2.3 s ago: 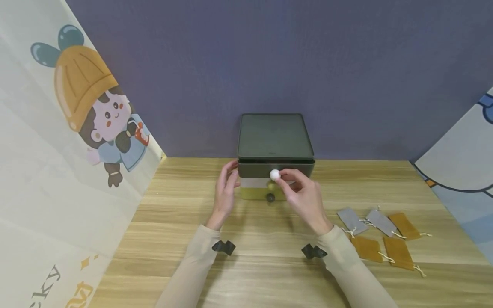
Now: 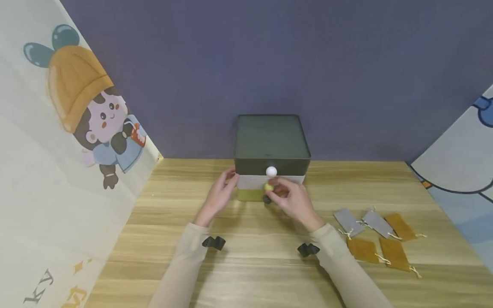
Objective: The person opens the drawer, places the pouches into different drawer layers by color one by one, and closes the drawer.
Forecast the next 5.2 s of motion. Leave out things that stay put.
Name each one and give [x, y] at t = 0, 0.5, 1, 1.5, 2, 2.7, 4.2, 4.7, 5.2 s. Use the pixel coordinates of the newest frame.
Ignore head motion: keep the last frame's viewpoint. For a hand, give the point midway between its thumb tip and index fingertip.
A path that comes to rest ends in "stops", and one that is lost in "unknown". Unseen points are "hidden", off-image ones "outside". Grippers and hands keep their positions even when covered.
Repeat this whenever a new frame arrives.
white drawer with yellow knob: [270, 182] [270, 183] [271, 186] [271, 187] [271, 189] [271, 193] [271, 199] stops
right hand: [270, 190] [269, 191] [270, 194] [270, 198] [270, 203] [270, 210] [272, 222] [272, 227] [273, 230]

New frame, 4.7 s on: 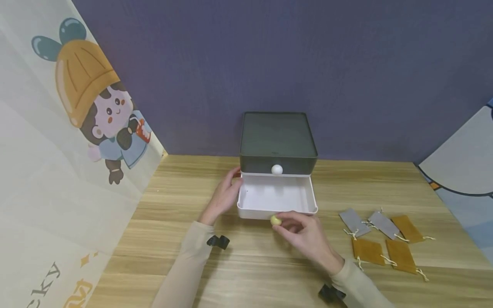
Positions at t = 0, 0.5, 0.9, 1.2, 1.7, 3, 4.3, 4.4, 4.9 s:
right hand: [277, 226] [278, 229] [280, 229] [284, 232] [296, 240] [355, 241] [369, 256] stops

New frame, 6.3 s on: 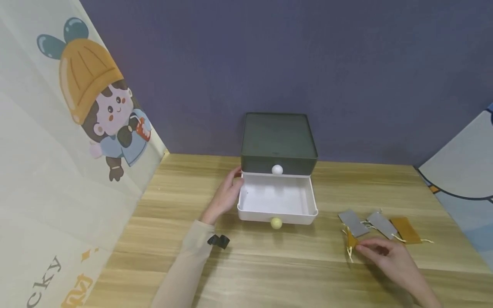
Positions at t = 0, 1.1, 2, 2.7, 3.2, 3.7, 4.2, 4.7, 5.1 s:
orange drawstring pouch: [353, 241] [349, 229] [345, 214] [335, 210] [325, 206] [316, 206] [312, 207] [306, 205] [300, 202]
right hand: [361, 250] [361, 238] [358, 225] [347, 219] [338, 214] [329, 215] [324, 215] [317, 213] [312, 209]

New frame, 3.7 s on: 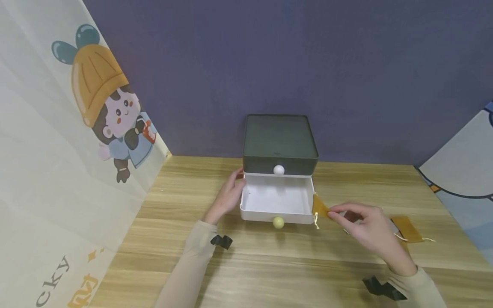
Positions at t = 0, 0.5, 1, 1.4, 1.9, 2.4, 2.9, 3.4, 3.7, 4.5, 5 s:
orange drawstring pouch: [320, 207] [316, 208] [310, 206] [305, 203] [296, 202] [285, 197] [281, 192] [276, 190] [275, 191] [278, 196] [278, 196]
right hand: [333, 216] [328, 216] [321, 214] [316, 210] [308, 206] [297, 201] [293, 196] [286, 194] [283, 194] [299, 193] [312, 201]

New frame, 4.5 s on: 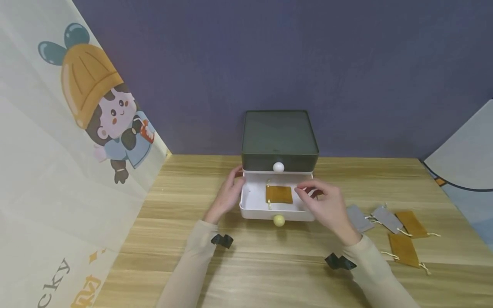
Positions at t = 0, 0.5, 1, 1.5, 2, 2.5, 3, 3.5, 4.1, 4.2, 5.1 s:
right hand: [300, 191] [312, 198] [325, 206] [339, 208] [348, 216] [350, 220] [362, 225] [375, 232] [398, 235] [399, 237] [404, 250]

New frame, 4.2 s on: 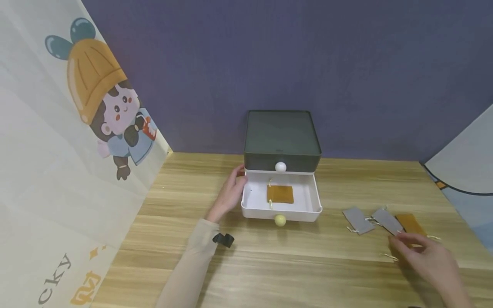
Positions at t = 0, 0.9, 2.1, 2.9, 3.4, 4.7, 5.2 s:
orange drawstring pouch: [401, 252] [402, 250] [403, 258] [396, 256] [389, 253] [380, 244] [376, 237]
right hand: [400, 239] [404, 252] [400, 255] [396, 252] [388, 250] [382, 241] [376, 233]

